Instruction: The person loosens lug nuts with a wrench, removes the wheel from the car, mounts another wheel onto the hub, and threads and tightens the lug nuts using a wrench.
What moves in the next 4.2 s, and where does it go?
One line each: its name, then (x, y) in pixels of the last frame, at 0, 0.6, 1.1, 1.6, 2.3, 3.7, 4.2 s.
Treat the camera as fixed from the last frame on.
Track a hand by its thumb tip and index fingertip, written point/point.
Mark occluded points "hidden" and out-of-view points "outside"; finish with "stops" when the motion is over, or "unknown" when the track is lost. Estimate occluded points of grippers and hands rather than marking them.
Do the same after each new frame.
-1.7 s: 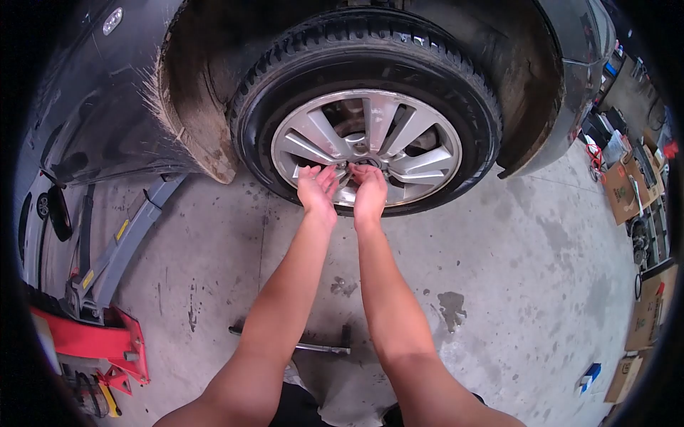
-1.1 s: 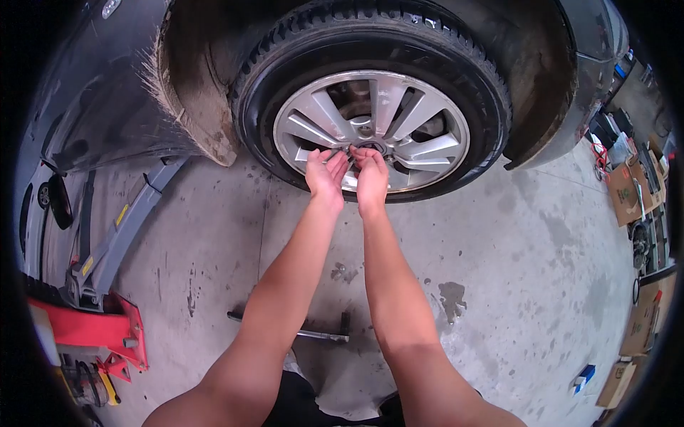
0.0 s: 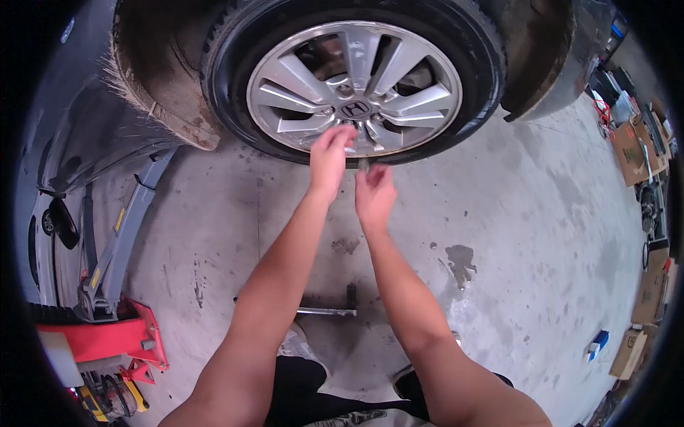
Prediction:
metal lug nut: (363, 164) (379, 103) (377, 100) (377, 100) (379, 102) (379, 109) (380, 110)
left hand: (346, 132)/(352, 130) (359, 109)/(373, 107) (359, 106)/(374, 106) (357, 103)/(371, 102) (363, 104)/(375, 101) (338, 103)/(358, 106) (341, 102)/(363, 106)
right hand: (363, 172)/(372, 173) (375, 102)/(385, 105) (377, 103)/(382, 108) (386, 101)/(376, 105) (379, 106)/(388, 102) (383, 128)/(389, 107) (386, 132)/(390, 103)

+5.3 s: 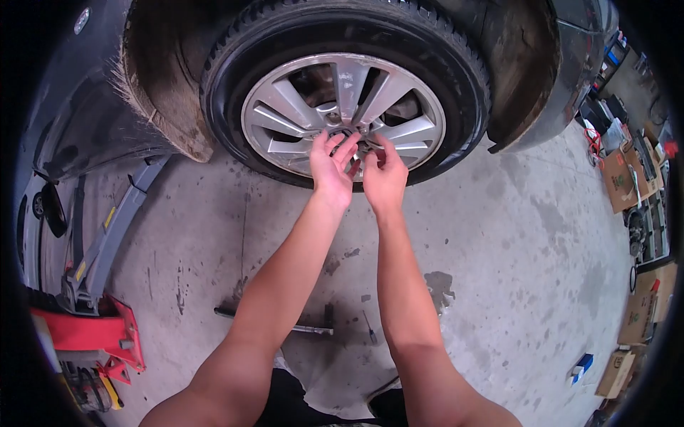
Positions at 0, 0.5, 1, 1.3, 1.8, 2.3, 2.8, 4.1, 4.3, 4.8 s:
left hand: (325, 131)/(342, 133) (328, 135)/(343, 136) (361, 127)/(372, 136) (363, 128)/(369, 136) (363, 132)/(369, 138) (348, 129)/(356, 132) (338, 131)/(359, 132) (339, 128)/(356, 128) (344, 131)/(364, 132) (336, 131)/(359, 134)
right hand: (372, 156)/(378, 134) (370, 157)/(371, 141) (380, 155)/(374, 149) (386, 153)/(379, 148) (370, 152)/(375, 134) (368, 151)/(376, 130) (368, 154)/(375, 130) (369, 158)/(373, 140) (367, 159)/(371, 137) (365, 154)/(372, 128)

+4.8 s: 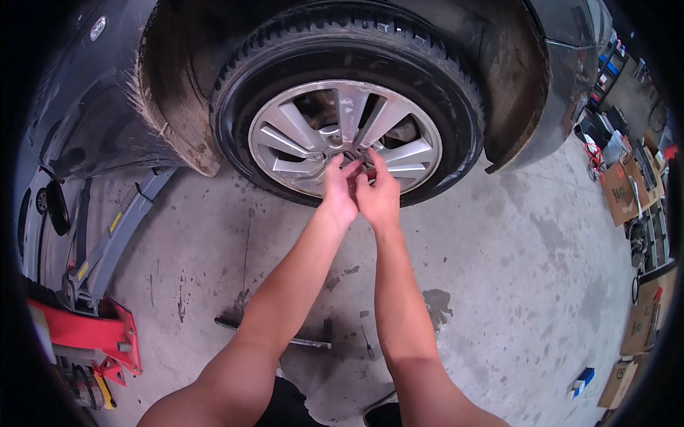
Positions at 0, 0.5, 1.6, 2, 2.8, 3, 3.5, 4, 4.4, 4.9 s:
metal lug nut: hidden hidden hidden hidden (355, 254) (358, 258) (368, 237) (361, 158) (334, 143) (334, 143)
left hand: (338, 153)/(359, 155) (340, 151)/(365, 156) (372, 150)/(365, 153) (370, 147)/(368, 157) (369, 150)/(360, 159) (374, 148)/(361, 155) (369, 149)/(362, 158) (352, 162)/(348, 156) (317, 153)/(321, 152) (320, 158)/(322, 152)
right hand: (364, 175)/(372, 150) (366, 176)/(377, 150) (379, 197)/(376, 194) (319, 279)/(320, 267) (341, 253)/(349, 255) (344, 260)/(352, 263) (367, 239)/(371, 241) (363, 165)/(368, 163) (331, 147)/(337, 151) (341, 145)/(330, 151)

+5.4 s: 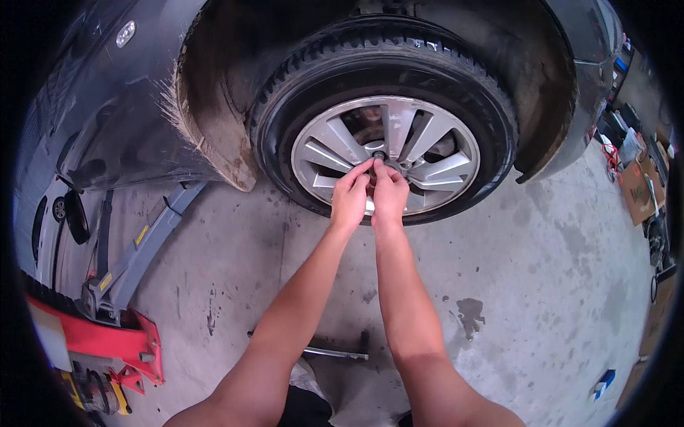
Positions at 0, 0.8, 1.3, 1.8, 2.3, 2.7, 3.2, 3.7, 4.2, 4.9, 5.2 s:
left hand: (366, 176)/(372, 162) (342, 164)/(348, 160) (333, 165)/(351, 167) (335, 166)/(350, 168) (333, 168)/(346, 170) (332, 172)/(343, 174) (338, 176)/(348, 178) (359, 195)/(342, 171) (358, 184)/(347, 165) (348, 174)/(351, 171) (352, 176)/(352, 170)

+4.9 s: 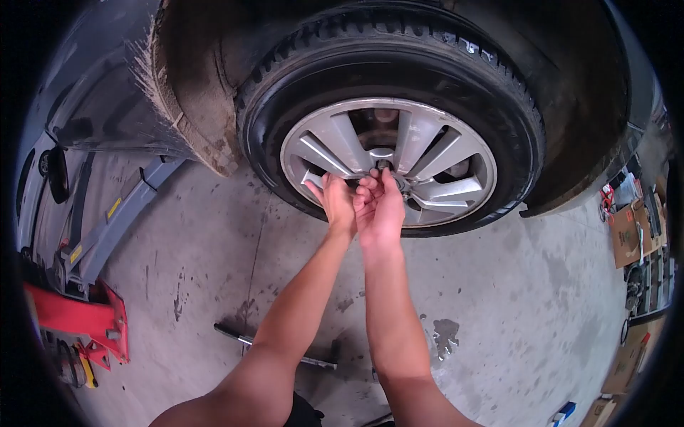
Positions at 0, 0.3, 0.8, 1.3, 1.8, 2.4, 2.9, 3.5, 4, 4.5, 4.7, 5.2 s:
ratchet wrench with black socket: (325, 364) (325, 364) (325, 364) (325, 364) (325, 364) (325, 364) (325, 364) (325, 364) (325, 364) (325, 364) (325, 364) (334, 342)
metal extension pipe with black grip: (245, 341) (245, 341) (245, 341) (245, 341) (245, 341) (245, 341) (245, 341) (245, 341) (245, 341) (245, 341) (245, 341) (269, 339)
left hand: (344, 179)/(347, 174) (348, 181)/(349, 174) (385, 184)/(354, 178) (385, 181)/(358, 168) (378, 182)/(361, 173) (341, 177)/(342, 173) (334, 174)/(341, 173) (368, 181)/(361, 172) (367, 183)/(357, 173) (356, 205)/(339, 199) (335, 339)/(329, 328) (315, 347)/(319, 337)
right hand: (389, 170)/(373, 173) (389, 167)/(375, 177) (427, 165)/(448, 169) (407, 154)/(437, 159) (386, 172)/(382, 182) (382, 166)/(378, 176) (388, 171)/(378, 177) (392, 169)/(384, 173) (388, 172)/(379, 177) (376, 215)/(373, 222) (343, 337)/(354, 335) (338, 325)/(343, 334)

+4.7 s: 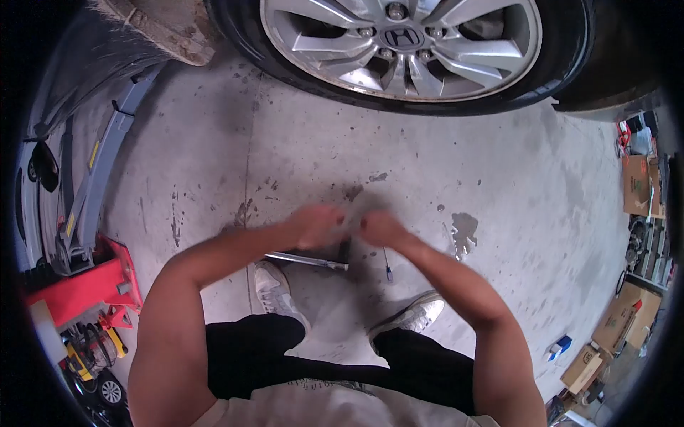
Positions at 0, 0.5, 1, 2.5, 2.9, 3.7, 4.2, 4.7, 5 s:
ratchet wrench with black socket: (333, 265) (343, 240) (395, 183) (360, 97) (342, 78) (356, 86) (355, 88) (339, 59) (365, 89)
metal extension pipe with black grip: (280, 255) (267, 244) (270, 221) (265, 215) stops
left hand: (344, 236)/(337, 222) (322, 247)/(326, 235) (322, 218)/(316, 208) (355, 119)/(352, 117) (311, 96)/(294, 88) (320, 99)/(307, 104) (334, 101)/(323, 104) (316, 64)/(286, 49) (346, 103)/(336, 107)
right hand: (354, 232)/(366, 230) (348, 218)/(354, 229) (413, 144)/(425, 153) (377, 67)/(391, 83) (379, 53)/(370, 76) (388, 66)/(377, 82) (379, 68)/(382, 82) (393, 64)/(383, 77) (386, 67)/(387, 84)

